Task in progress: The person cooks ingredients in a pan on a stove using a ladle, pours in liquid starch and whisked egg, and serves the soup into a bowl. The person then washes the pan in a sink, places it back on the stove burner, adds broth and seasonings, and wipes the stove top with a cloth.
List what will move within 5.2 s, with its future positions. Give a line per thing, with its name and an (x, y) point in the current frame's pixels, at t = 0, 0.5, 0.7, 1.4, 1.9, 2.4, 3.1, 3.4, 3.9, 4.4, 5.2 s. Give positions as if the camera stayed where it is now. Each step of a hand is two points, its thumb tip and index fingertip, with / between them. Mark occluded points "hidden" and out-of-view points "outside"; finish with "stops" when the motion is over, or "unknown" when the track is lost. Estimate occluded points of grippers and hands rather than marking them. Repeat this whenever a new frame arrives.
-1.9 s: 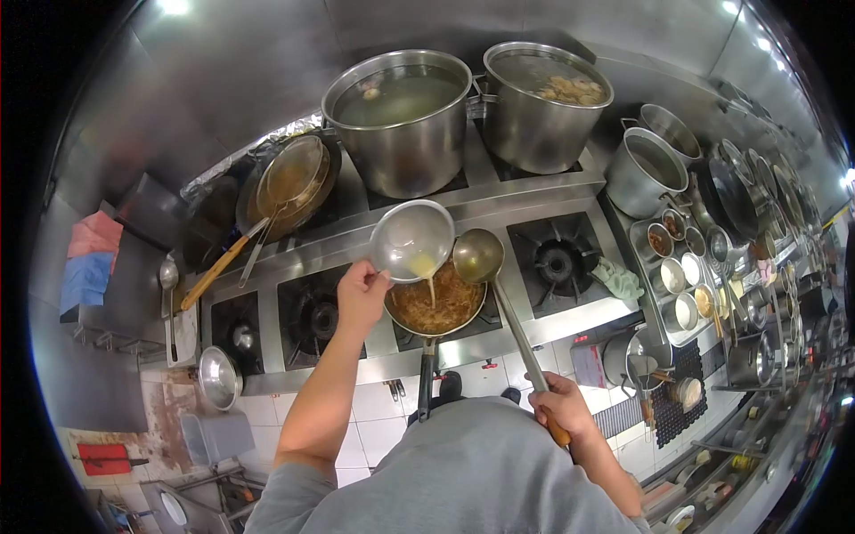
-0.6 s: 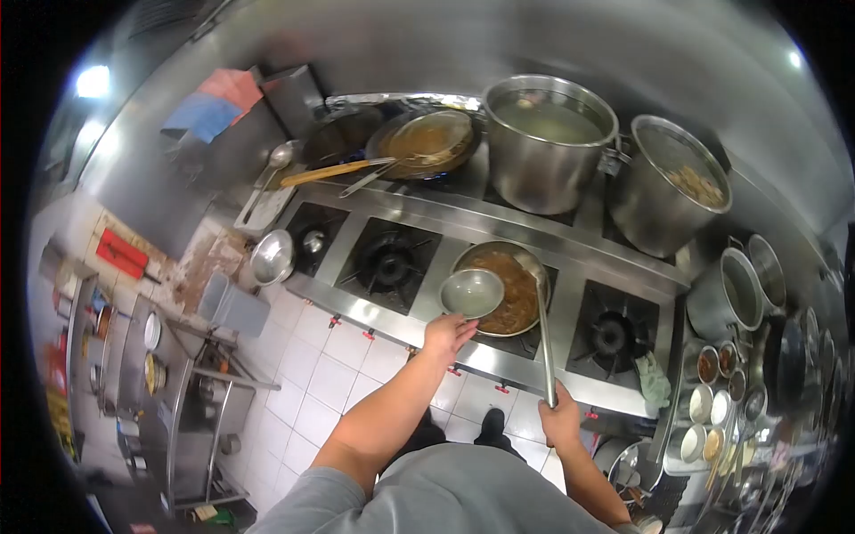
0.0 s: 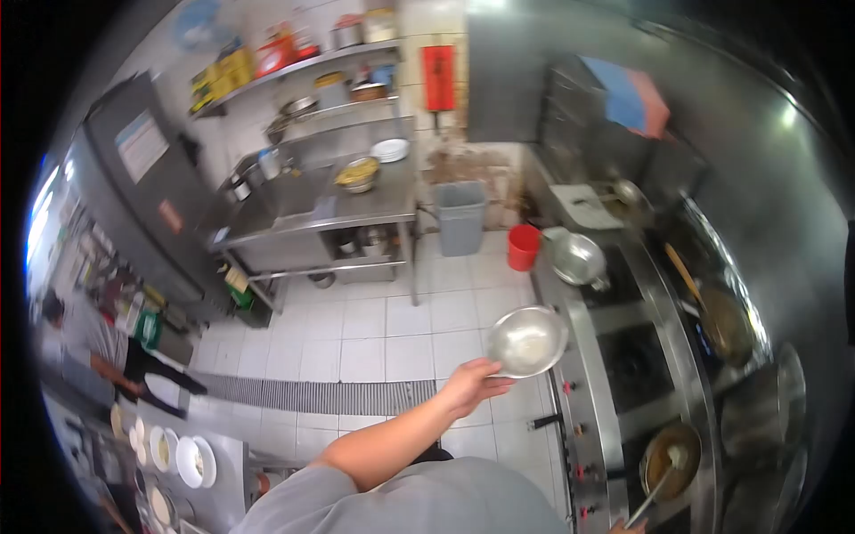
small steel bowl: (526, 342) (304, 317) (288, 290) (267, 217) (306, 209) (289, 199) (293, 196) (290, 204) (285, 188) (286, 200) (292, 206)
blue sponge: hidden (221, 235) (221, 235) (221, 235) (221, 235) (221, 235) (223, 233) (253, 198) (239, 212) (225, 227) hidden
left hand: (498, 363)/(502, 363) (297, 339)/(300, 338) (279, 310)/(281, 312) (257, 229)/(259, 231) (239, 233)/(240, 236) (159, 273)/(152, 276) (224, 239)/(223, 232) (251, 202)/(251, 197) (288, 185)/(291, 181) (226, 231)/(228, 225) (298, 181)/(304, 173)
right hand: (623, 516)/(644, 512) (472, 354)/(478, 340) (402, 320)/(404, 312) (281, 215)/(283, 214) (308, 207)/(313, 206) (297, 193)/(303, 185) (296, 196)/(301, 195) (293, 203)/(297, 202) (291, 187)/(293, 188) (292, 195)/(296, 195) (291, 217)/(299, 202)

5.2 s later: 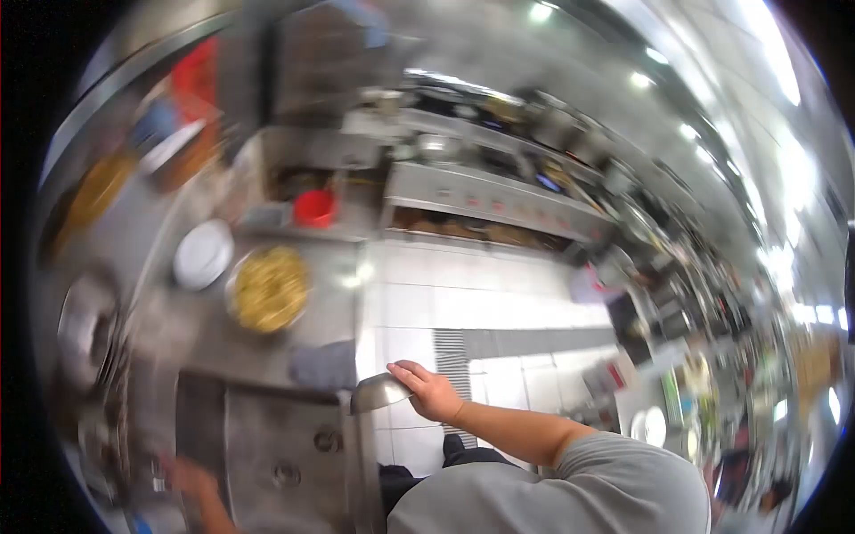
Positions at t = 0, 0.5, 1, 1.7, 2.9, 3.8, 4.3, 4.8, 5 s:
small steel bowl: (379, 392) (588, 529) outside hidden hidden hidden hidden hidden hidden
long steel ladle with wooden grip: hidden hidden hidden hidden (583, 186) (573, 177) (582, 179) (579, 167) (584, 168)

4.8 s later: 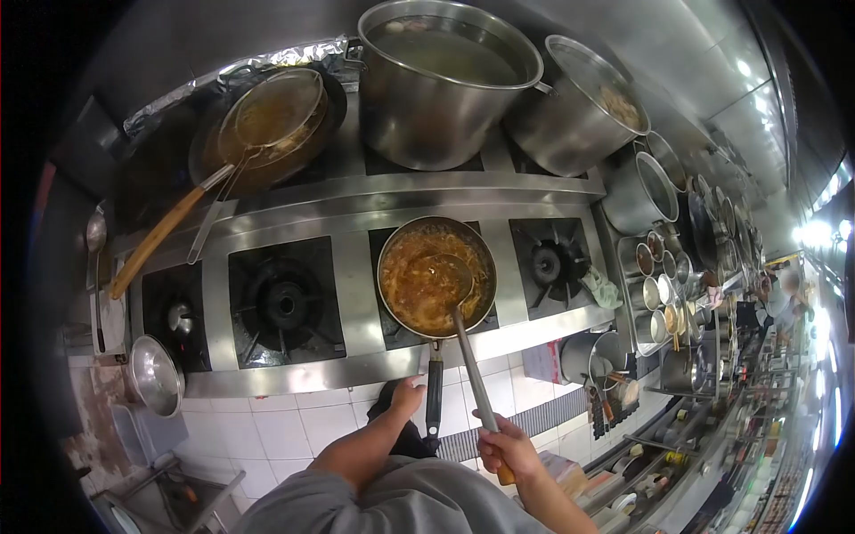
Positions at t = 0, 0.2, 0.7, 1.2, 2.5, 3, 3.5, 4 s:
long steel ladle with wooden grip: (468, 354) (493, 346) (495, 369) (550, 493) outside outside outside outside
frying pan with black handle: (436, 278) (436, 278) (442, 293) (513, 397) outside outside outside outside
left hand: (423, 383)/(422, 374) (431, 377)/(442, 382) (415, 409)/(406, 409) (419, 489)/(409, 484) outside outside outside outside
right hand: (484, 431)/(473, 414) (494, 434)/(494, 412) (483, 443)/(494, 424) outside/(504, 520) outside outside outside outside

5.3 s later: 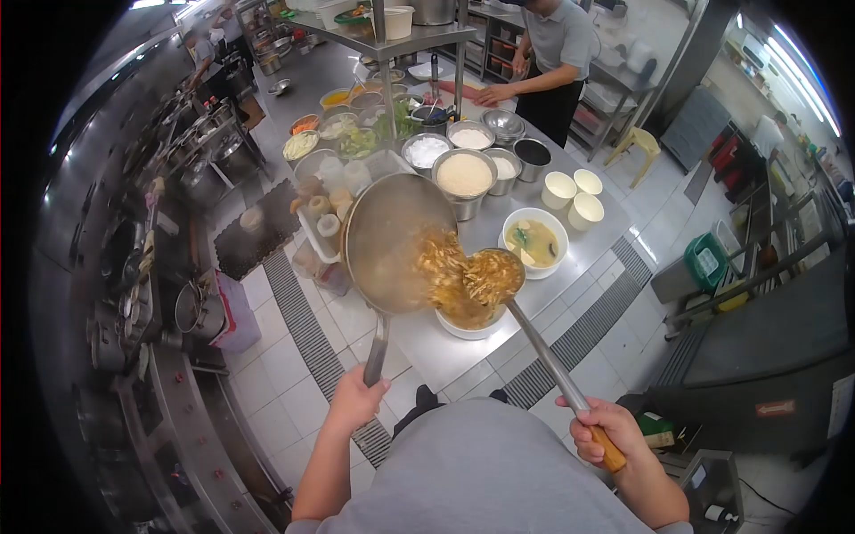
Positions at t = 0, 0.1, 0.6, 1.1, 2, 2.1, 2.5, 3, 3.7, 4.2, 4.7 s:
long steel ladle with wooden grip: (540, 347) (541, 348) (542, 346) (544, 349) (551, 340) (554, 337) (584, 422) outside outside outside outside
frying pan with black handle: (401, 244) (403, 241) (432, 240) (420, 222) (407, 240) (423, 247) (579, 346) outside outside outside (599, 518)
left hand: (388, 379)/(380, 382) (388, 377)/(380, 379) (395, 372)/(382, 369) (401, 367)/(391, 365) (402, 379)/(396, 381) (407, 384)/(402, 384) (456, 426)/(452, 419) outside outside outside outside
right hand: (584, 410)/(563, 402) (585, 410)/(564, 402) (585, 409)/(565, 400) (574, 415)/(560, 401) (594, 419)/(573, 404) (599, 423)/(577, 407) (560, 528)/(551, 499) outside outside outside outside

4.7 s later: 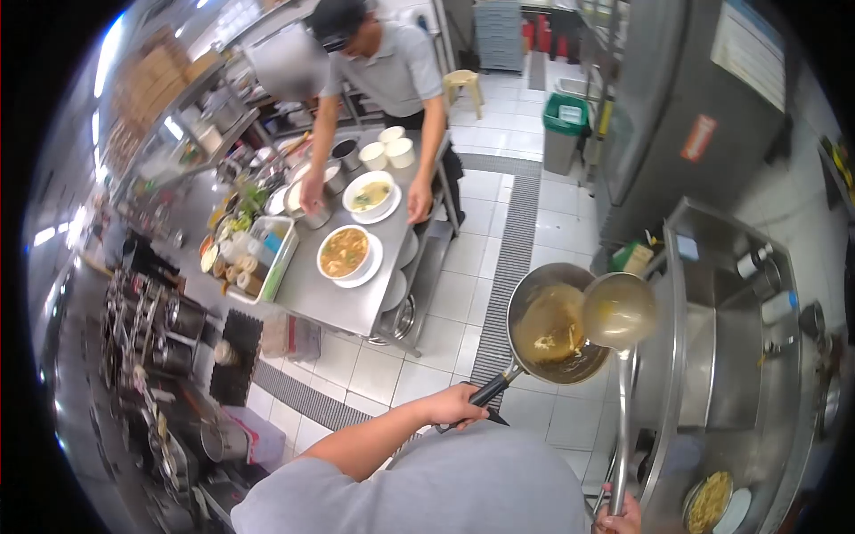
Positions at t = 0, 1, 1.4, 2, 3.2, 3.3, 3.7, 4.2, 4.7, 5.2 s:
long steel ladle with wooden grip: (624, 394) (364, 272) (365, 272) (371, 271) (363, 267) (360, 264) (410, 270) (657, 417) outside outside
frying pan with black handle: (558, 323) (400, 292) (399, 285) (402, 283) (404, 282) (403, 281) (417, 271) (632, 329) (731, 404) (742, 377)
left hand: (488, 414)/(481, 412) (374, 381)/(371, 382) (373, 373)/(370, 374) (375, 371)/(372, 372) (378, 370)/(374, 371) (378, 369)/(374, 371) (373, 363)/(368, 363) (510, 381)/(509, 375) (660, 425)/(655, 420) (704, 380)/(702, 376)
right hand: (611, 516)/(613, 489) (393, 323)/(391, 304) (391, 315)/(387, 302) (401, 314)/(397, 303) (396, 293)/(389, 294) (394, 291)/(386, 292) (460, 339)/(441, 328) (613, 532)/(611, 494) outside outside

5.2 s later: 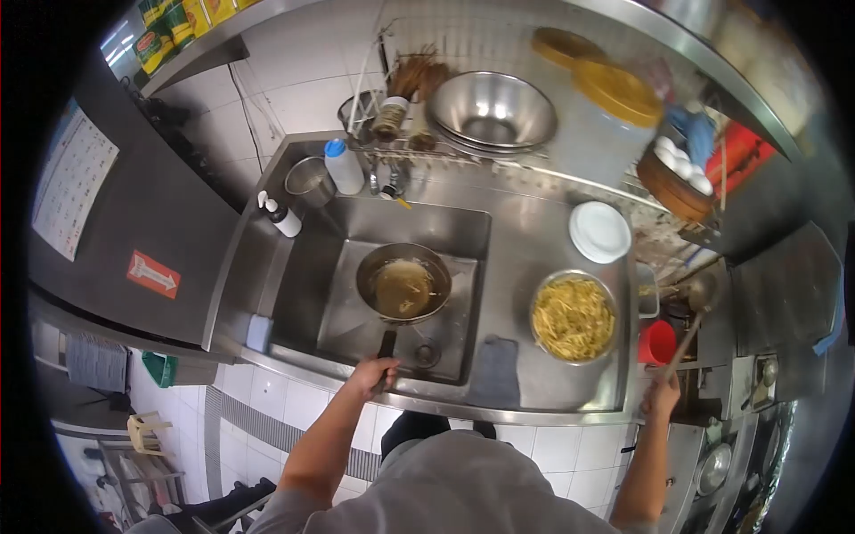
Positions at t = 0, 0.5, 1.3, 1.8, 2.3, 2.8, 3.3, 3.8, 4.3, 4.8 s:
long steel ladle with wooden grip: (685, 343) (627, 407) (378, 279) (369, 283) (375, 265) (415, 294) (398, 298) (466, 268) (501, 265) (501, 272)
frying pan with black handle: (403, 283) (394, 275) (381, 264) (381, 264) (381, 264) (381, 264) (381, 264) (381, 264) (378, 263) (367, 258)
blue sponge: (259, 332) (259, 332) (259, 332) (286, 295) (397, 238) (391, 239) (366, 247) (368, 273) (370, 300) (373, 328)
left hand: (398, 356)/(391, 363) (387, 330)/(384, 339) (279, 303)/(270, 283) (285, 301)/(282, 289) (395, 235)/(407, 222) (392, 242)/(396, 229) (387, 235)/(392, 240) (341, 311)/(344, 305) (345, 324)/(347, 322) (385, 317)/(397, 316)
right hand: (659, 371)/(660, 370) (573, 525)/(572, 508) (387, 326)/(384, 320) (384, 328)/(377, 320) (379, 322)/(381, 313) (432, 354)/(442, 326) (427, 362)/(427, 331) (457, 340)/(471, 313) (486, 318)/(502, 290) (396, 308)/(390, 317)

